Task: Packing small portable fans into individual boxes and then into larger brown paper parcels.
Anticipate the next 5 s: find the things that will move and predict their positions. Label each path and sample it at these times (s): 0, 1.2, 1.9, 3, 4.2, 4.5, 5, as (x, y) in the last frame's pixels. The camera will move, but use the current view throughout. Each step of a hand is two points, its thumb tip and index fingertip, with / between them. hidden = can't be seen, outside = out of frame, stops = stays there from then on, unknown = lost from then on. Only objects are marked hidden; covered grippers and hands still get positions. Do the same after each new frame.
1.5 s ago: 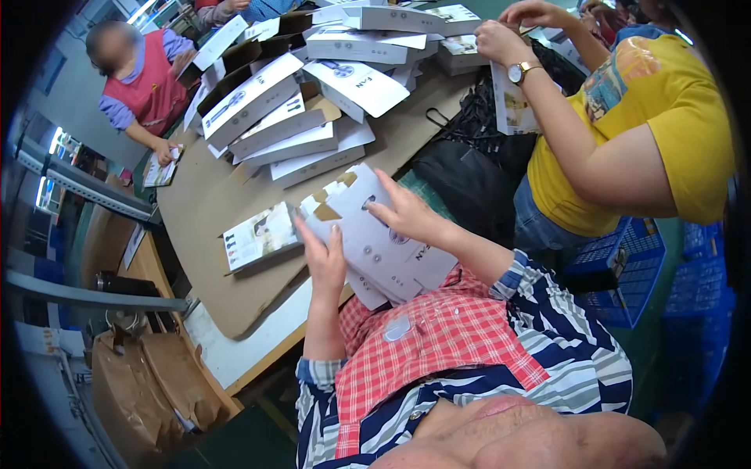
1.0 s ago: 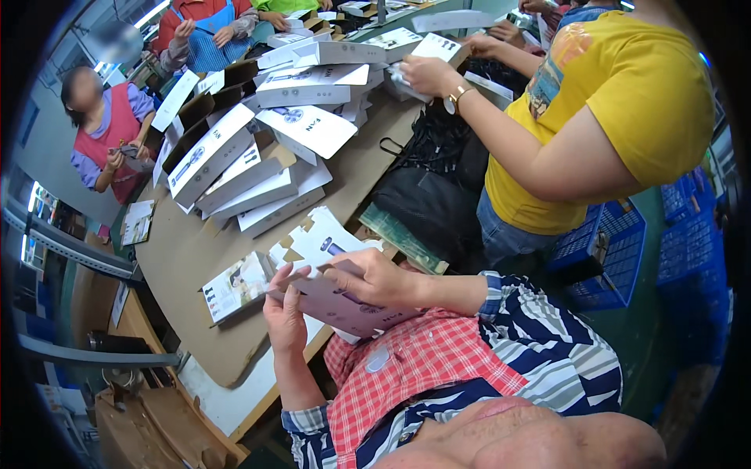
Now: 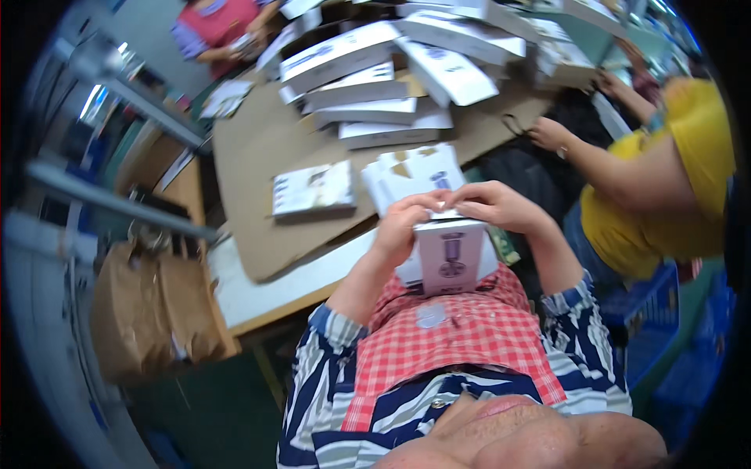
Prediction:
white FAN box: (449, 252) (517, 177) (517, 177) (517, 177) (461, 184) (416, 6) (408, 47)
white FAN box: (420, 178) (431, 218) (436, 237) (438, 251) hidden hidden hidden
left hand: (427, 218)/(440, 210) (396, 192)/(363, 174) (414, 205)/(411, 170) (421, 229)/(436, 212) (365, 219)/(354, 196) (388, 206)/(383, 183) (403, 172)/(369, 158)
right hand: (461, 211)/(451, 208) (434, 182)/(445, 152) (446, 179)/(441, 159) (448, 230)/(426, 198) (465, 180)/(443, 161) (462, 21)/outside (425, 168)/(437, 145)

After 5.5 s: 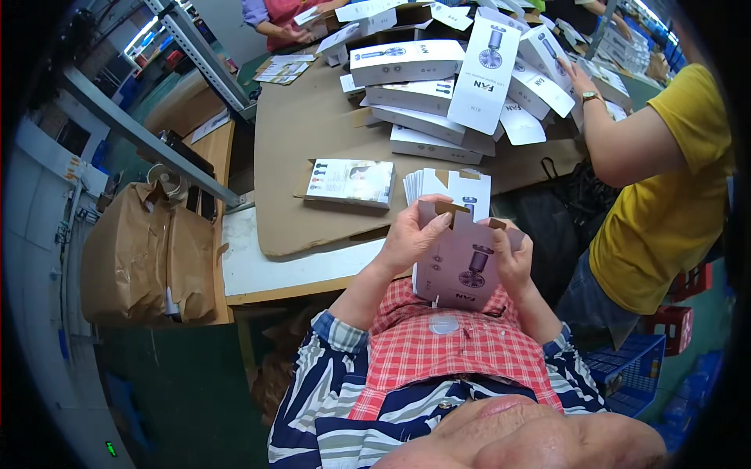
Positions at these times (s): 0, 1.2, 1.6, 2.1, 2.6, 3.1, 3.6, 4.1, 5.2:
white FAN box: (464, 258) (460, 274) (426, 168) hidden hidden hidden hidden hidden hidden
white FAN box: (467, 193) (467, 193) (467, 193) (467, 237) (461, 236) (454, 252) (458, 259) (460, 264) (469, 278)
left hand: (445, 219)/(448, 201) (462, 226)/(476, 230) (373, 180)/(379, 165) (454, 184)/(423, 167) (460, 195)/(423, 166) (446, 206)/(429, 174) (440, 216)/(440, 198) (457, 227)/(464, 198) (477, 238)/(492, 244)
right hand: (489, 238)/(485, 216) (482, 235)/(475, 218) (518, 146)/(517, 119) (480, 182)/(486, 169) (481, 196)/(500, 171) (500, 195)/(517, 171) (507, 228)/(500, 220) (490, 216)/(482, 204) (489, 246)/(487, 227)

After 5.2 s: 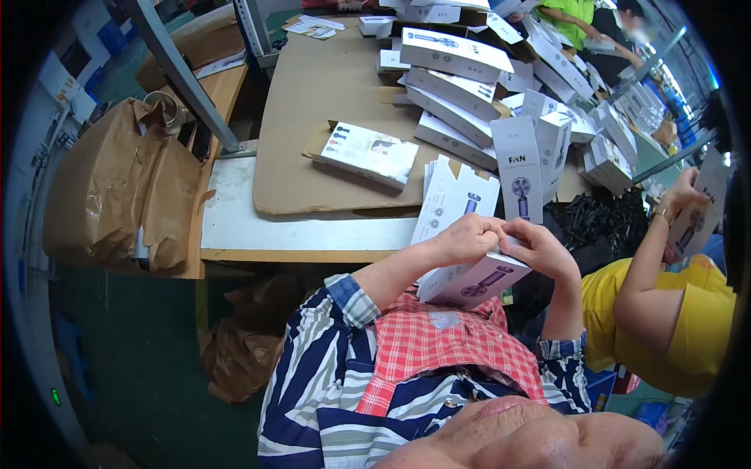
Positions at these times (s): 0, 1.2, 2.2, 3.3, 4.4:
white FAN box: (479, 277) (487, 112) (487, 112) hidden hidden
white FAN box: (455, 199) (463, 232) (492, 263) (522, 134) (462, 106)
white FAN box: hidden hidden (509, 196) (509, 196) (472, 250)
left hand: (495, 240)/(506, 249) (464, 202)/(437, 161) (457, 217)/(469, 184) (372, 150)/(383, 136) (461, 201)/(468, 187)
right hand: (503, 250)/(502, 232) (480, 217)/(507, 192) (506, 216)/(491, 196) (566, 155)/(564, 132) (497, 213)/(510, 192)

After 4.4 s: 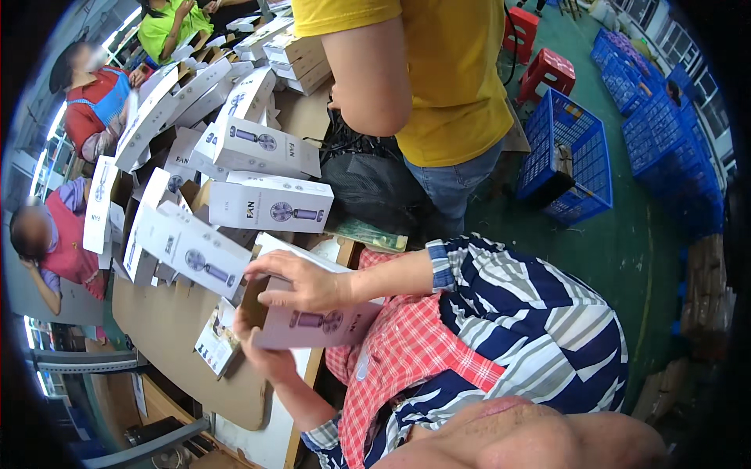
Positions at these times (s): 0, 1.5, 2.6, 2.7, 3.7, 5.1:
white FAN box: (307, 314) (248, 261) hidden hidden hidden hidden
white FAN box: hidden (314, 301) (308, 316) (308, 316) (331, 307) hidden
white FAN box: hidden hidden hidden hidden (263, 286) (308, 289)
left hand: (253, 322)/(247, 300) (222, 342)/(210, 331) (263, 314)/(248, 292) (265, 313)/(251, 289) (284, 307)/(297, 299) (259, 291)/(247, 283)
right hand: (265, 301)/(252, 270) (265, 223)/(243, 205) (272, 286)/(255, 257) (267, 280)/(251, 250) (305, 286)/(294, 282) (289, 263)/(298, 254)

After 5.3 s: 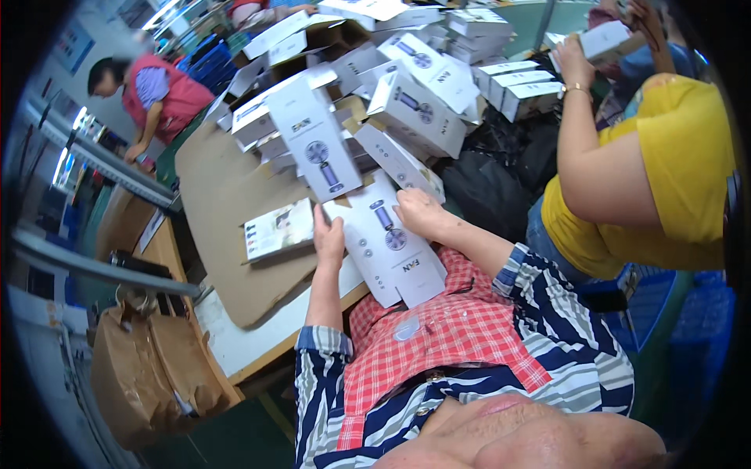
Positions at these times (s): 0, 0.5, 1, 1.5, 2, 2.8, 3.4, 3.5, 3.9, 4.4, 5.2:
white FAN box: (385, 240) (387, 243) (394, 259) (393, 264) (392, 275) (369, 218) (354, 56) stops
white FAN box: hidden hidden (386, 192) (386, 192) (386, 192) (386, 192) (388, 240) (389, 243) (394, 259) (399, 256) (409, 267)
left hand: (337, 218)/(321, 204) (339, 221)/(320, 206) (338, 232)/(338, 216) (358, 244)/(351, 210) (361, 240)/(369, 220) (305, 234)/(305, 220) (341, 211)/(324, 203) (344, 215)/(322, 206) (344, 232)/(344, 215) (371, 239)/(363, 204) (377, 240)/(392, 238)
right hand: (394, 209)/(401, 204) (378, 204)/(393, 183) (395, 225)/(388, 222) (392, 206)/(376, 206) (393, 222)/(379, 222) (393, 178)/(380, 153) (377, 203)/(389, 180) (374, 207)/(387, 176) (390, 228)/(383, 205) (403, 200)/(385, 199) (404, 233)/(394, 217)

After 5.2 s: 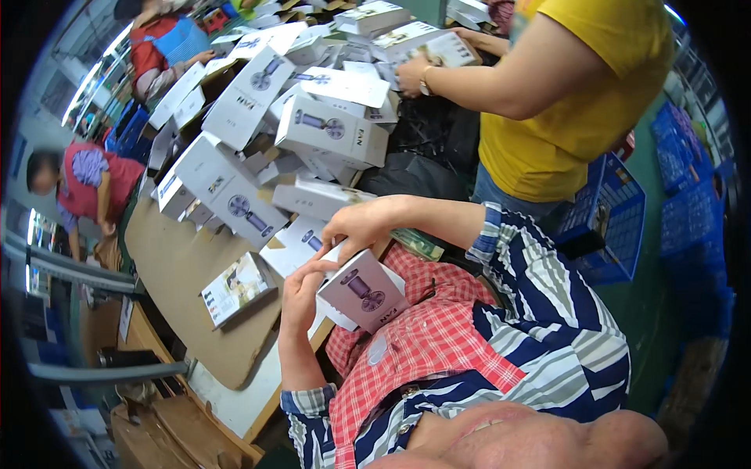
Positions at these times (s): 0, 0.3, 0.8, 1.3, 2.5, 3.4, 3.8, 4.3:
white FAN box: (361, 291) (338, 279) (304, 27) hidden hidden hidden hidden hidden
white FAN box: (299, 244) (313, 256) (330, 271) (328, 273) (352, 301) (234, 115) stops
white FAN box: hidden hidden hidden hidden (287, 278) (287, 278) (323, 280) (302, 316)
left hand: (319, 277)/(333, 269) (262, 288)/(259, 272) (272, 269)/(268, 261) (281, 279)/(256, 268) (314, 286)/(318, 270) (249, 304)/(240, 289) (287, 258)/(264, 256) (283, 283)/(279, 265)
right hand: (342, 262)/(329, 248) (334, 249)/(305, 219) (332, 242)/(351, 239) (328, 251)/(321, 223) (342, 268)/(333, 265) (317, 171)/(304, 161) (314, 239)/(317, 210) (329, 261)/(313, 249)

